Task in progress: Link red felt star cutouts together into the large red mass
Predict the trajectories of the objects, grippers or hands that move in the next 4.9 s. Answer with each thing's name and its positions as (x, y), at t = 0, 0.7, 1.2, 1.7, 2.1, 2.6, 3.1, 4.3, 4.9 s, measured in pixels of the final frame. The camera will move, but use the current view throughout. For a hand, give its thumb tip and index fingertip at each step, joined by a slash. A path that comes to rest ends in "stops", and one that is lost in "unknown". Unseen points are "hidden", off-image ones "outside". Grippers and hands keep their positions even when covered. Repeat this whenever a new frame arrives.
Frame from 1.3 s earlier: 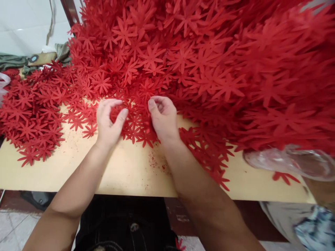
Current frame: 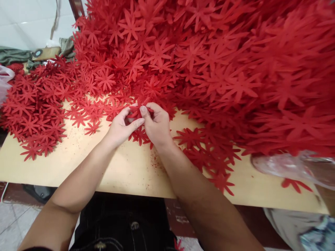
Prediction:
stack of red felt star cutouts: (136, 114) (130, 112) (138, 111) (135, 111) (129, 109) (133, 108) (133, 110) (127, 114) (130, 110)
left hand: (148, 119)/(139, 113) (132, 114)/(132, 109) (145, 114)/(138, 118) (142, 114)/(132, 119) (133, 107)/(125, 113) (136, 110)/(127, 112) (140, 114)/(132, 109) (134, 112)/(127, 114) (131, 106)/(127, 108)
right hand: (140, 105)/(140, 114) (151, 98)/(151, 115) (146, 102)/(147, 117) (138, 109)/(140, 109) (158, 96)/(155, 104) (149, 99)/(151, 113) (139, 106)/(138, 109) (135, 114)/(147, 92) (139, 108)/(141, 116)

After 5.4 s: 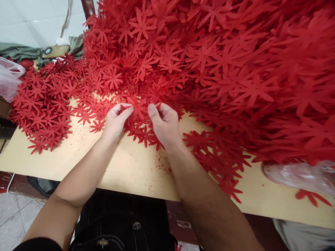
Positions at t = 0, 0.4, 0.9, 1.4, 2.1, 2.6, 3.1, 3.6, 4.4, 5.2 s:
bunch of loose red felt star cutouts: (217, 155) (217, 155) (217, 155) (217, 155) (217, 155) (217, 155) (217, 155) (223, 153) (197, 109) (203, 124)
left hand: (134, 106)/(130, 109) (141, 112)/(135, 111) (146, 111)/(139, 110) (140, 107)/(136, 106) (144, 110)/(133, 115) (141, 110)/(138, 106) (145, 109)/(135, 115) (139, 102)/(131, 106) (136, 103)/(129, 107) (140, 107)/(131, 109)
right hand: (150, 104)/(153, 118) (146, 110)/(144, 102) (142, 109)/(151, 122) (147, 105)/(150, 116) (144, 108)/(143, 105) (159, 100)/(161, 102) (159, 87)/(153, 91) (249, 127)/(268, 107) (176, 112)/(180, 85) (163, 97)/(163, 97)

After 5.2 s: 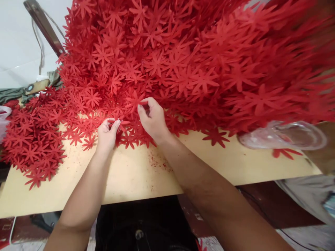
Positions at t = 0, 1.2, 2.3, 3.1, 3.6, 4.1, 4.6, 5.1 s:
stack of red felt star cutouts: (118, 123) (121, 120) (121, 120) (119, 124) (123, 117) stops
left hand: (122, 119)/(115, 123) (127, 121)/(125, 122) (121, 118)/(119, 124) (122, 118)/(117, 127) (125, 119)/(122, 125) (123, 119)/(117, 125) (118, 116)/(115, 127) (119, 117)/(115, 124)
right hand: (138, 106)/(139, 106) (119, 122)/(121, 125) (123, 120)/(125, 115) (134, 107)/(139, 106) (120, 121)/(123, 120) (128, 113)/(130, 102) (126, 116)/(130, 117) (129, 112)/(133, 114)

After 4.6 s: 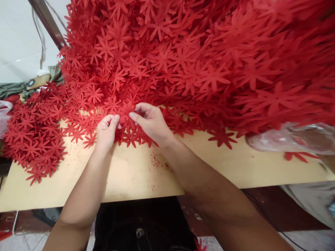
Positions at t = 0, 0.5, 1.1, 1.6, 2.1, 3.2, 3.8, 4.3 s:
left hand: (120, 113)/(117, 125) (121, 115)/(117, 121) (120, 114)/(116, 125) (127, 119)/(125, 116) (118, 113)/(114, 122) (124, 117)/(119, 123) (127, 118)/(119, 116) (129, 118)/(121, 116)
right hand: (129, 113)/(133, 114) (132, 110)/(135, 111) (130, 108)/(136, 113) (124, 114)/(131, 124) (125, 114)/(126, 111) (120, 124)/(125, 119) (139, 103)/(140, 96) (128, 112)/(130, 113)

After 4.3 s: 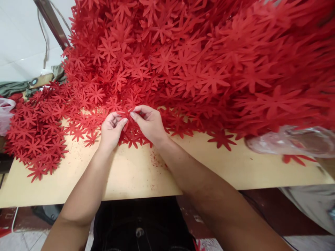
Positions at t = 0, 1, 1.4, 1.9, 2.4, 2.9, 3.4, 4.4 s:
stack of red felt star cutouts: hidden hidden hidden (32, 111) (15, 97) (133, 111) (148, 109) (142, 110)
single red felt star cutout: hidden hidden hidden hidden hidden hidden (95, 144) (70, 161)
left hand: (130, 118)/(123, 116) (61, 118)/(53, 110) (50, 117)/(46, 106) (38, 107)/(35, 109) (15, 100)/(21, 102) (130, 115)/(129, 117) (101, 134)/(100, 136) (132, 106)/(138, 108)
right hand: (129, 112)/(131, 113) (142, 111)/(136, 108) (142, 112)/(136, 109) (141, 113)/(135, 111) (138, 115)/(133, 111) (130, 116)/(127, 112) (141, 107)/(142, 102) (139, 106)/(141, 109)

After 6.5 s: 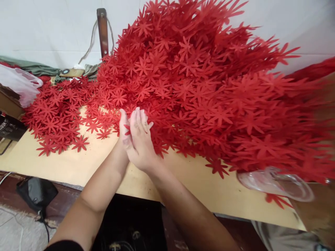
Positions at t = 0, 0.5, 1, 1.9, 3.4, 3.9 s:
stack of red felt star cutouts: (129, 130) hidden hidden (149, 112) (148, 118) (154, 118)
left hand: (127, 114)/(136, 105) (134, 111)/(149, 104) unknown
right hand: (118, 136)/(128, 111) (137, 108)/(141, 100) (125, 129)/(129, 110) (150, 113)/(153, 105) (159, 107)/(160, 102) (166, 105)/(164, 106)

